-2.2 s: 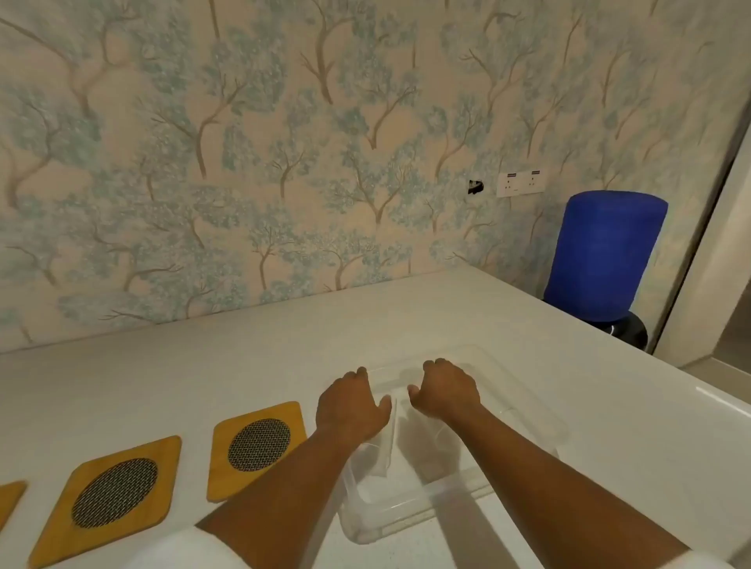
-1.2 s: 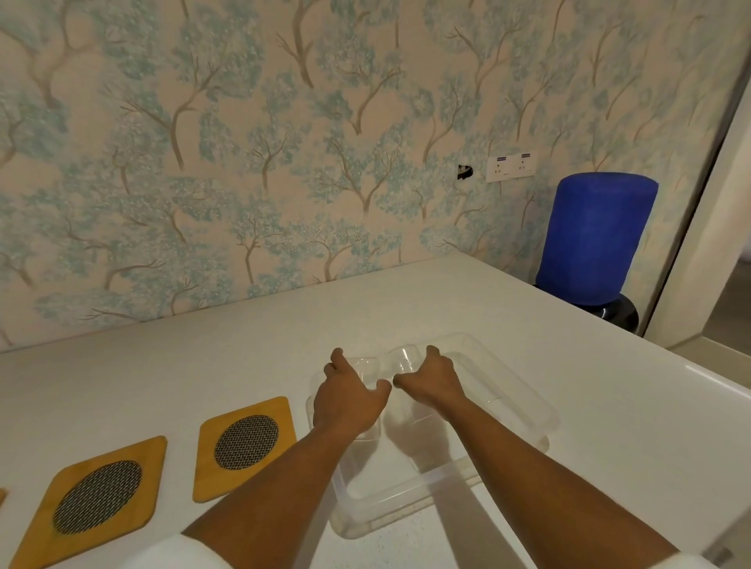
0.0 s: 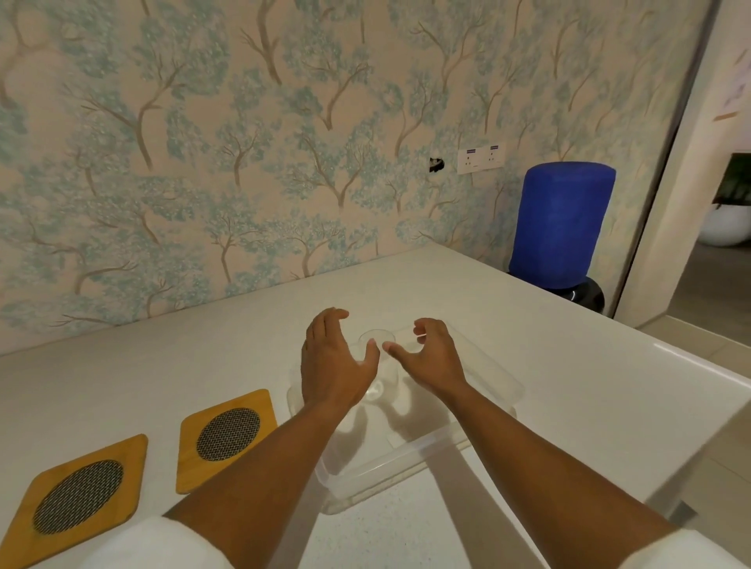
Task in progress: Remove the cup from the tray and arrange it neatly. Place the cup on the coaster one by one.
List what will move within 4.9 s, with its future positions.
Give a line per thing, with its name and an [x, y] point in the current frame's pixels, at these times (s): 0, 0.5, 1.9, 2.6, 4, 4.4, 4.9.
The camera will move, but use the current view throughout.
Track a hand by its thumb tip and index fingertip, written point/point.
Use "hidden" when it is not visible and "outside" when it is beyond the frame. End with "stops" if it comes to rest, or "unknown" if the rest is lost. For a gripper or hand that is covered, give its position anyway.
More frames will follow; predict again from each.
clear drinking glass: [332, 378] [332, 378] [332, 378] [332, 378] [328, 379] [323, 374] [258, 347]
left hand: [374, 341]/[347, 314] [431, 351]/[422, 323] [441, 393]/[417, 356] [410, 384]/[407, 369] [290, 505]/[262, 466] stops
right hand: [385, 342]/[416, 323] [430, 343]/[448, 330] [428, 390]/[447, 346] [411, 349]/[450, 321] [307, 375]/[349, 346] [305, 372]/[337, 348] [235, 344]/[270, 324]

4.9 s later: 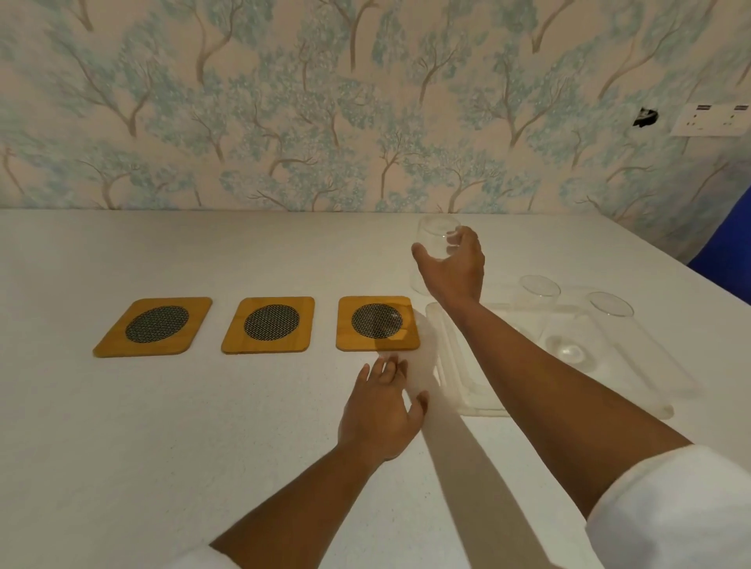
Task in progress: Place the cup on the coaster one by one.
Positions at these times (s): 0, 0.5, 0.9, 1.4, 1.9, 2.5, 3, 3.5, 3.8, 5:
clear drinking glass: [434, 253] [381, 287] [377, 297] stops
clear drinking glass: [529, 311] [529, 311] [529, 311] [529, 311] [529, 311] [529, 311] [522, 311] [511, 291] [471, 255] [271, 268]
left hand: [427, 389]/[403, 356] [426, 389]/[397, 351] [427, 389]/[395, 352] [428, 387]/[397, 355] [425, 385]/[400, 354] [424, 387]/[401, 355] [425, 390]/[401, 355] [423, 392]/[402, 357] [405, 386]/[383, 356] [315, 384]/[297, 354]
right hand: [417, 244]/[448, 237] [365, 279]/[393, 267] [360, 291]/[387, 278] [363, 280]/[407, 264] [428, 273]/[454, 264] [513, 270]/[558, 260] [513, 298]/[557, 293] [498, 276]/[533, 274] [453, 235]/[482, 231] [246, 249]/[281, 242]

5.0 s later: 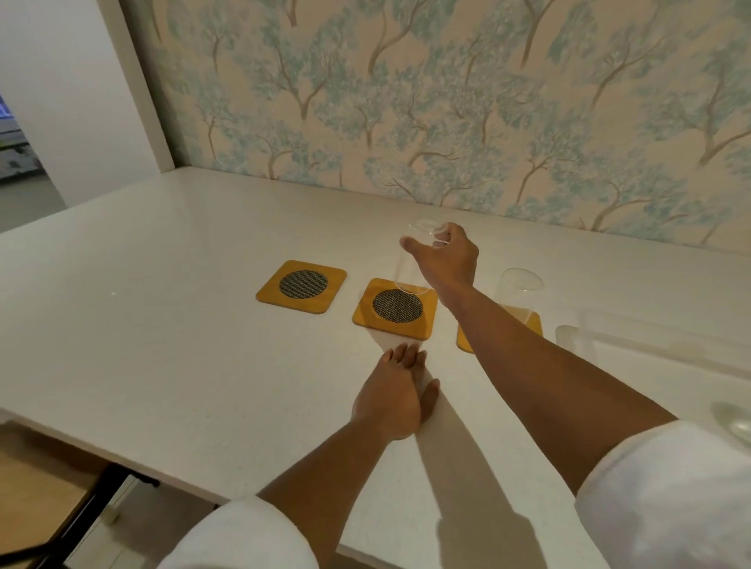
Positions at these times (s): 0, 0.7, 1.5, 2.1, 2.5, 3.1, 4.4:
clear drinking glass: [419, 257] [401, 280] stops
clear drinking glass: outside outside outside outside outside outside [642, 294]
left hand: [437, 376]/[420, 343] [438, 378]/[420, 343] [437, 375]/[419, 343] [512, 403]/[492, 365] [555, 419]/[530, 377] [553, 423]/[526, 376] [549, 427]/[527, 379]
right hand: [403, 235]/[432, 233] [385, 267]/[412, 261] [418, 234]/[462, 228] [592, 231]/[644, 232] [738, 302]/outside outside [631, 279]/[688, 273]

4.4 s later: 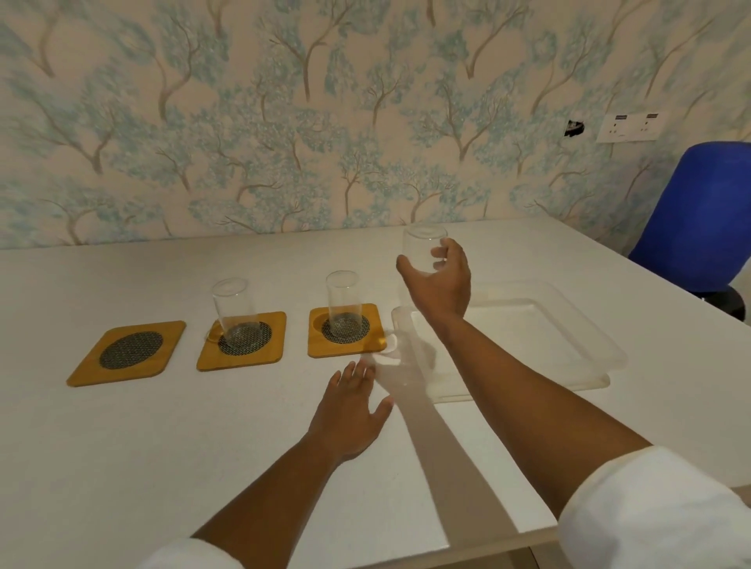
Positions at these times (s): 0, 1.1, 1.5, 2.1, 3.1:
clear drinking glass: [422, 265] [202, 266] [149, 293] [135, 316] [135, 325]
left hand: [390, 394]/[370, 362] [180, 408]/[176, 382] [176, 406]/[173, 378] [180, 404]/[173, 376] [182, 404]/[172, 376]
right hand: [401, 257]/[439, 242] [137, 269]/[187, 246] [87, 290]/[139, 266] [78, 319]/[126, 298] [77, 330]/[141, 294]

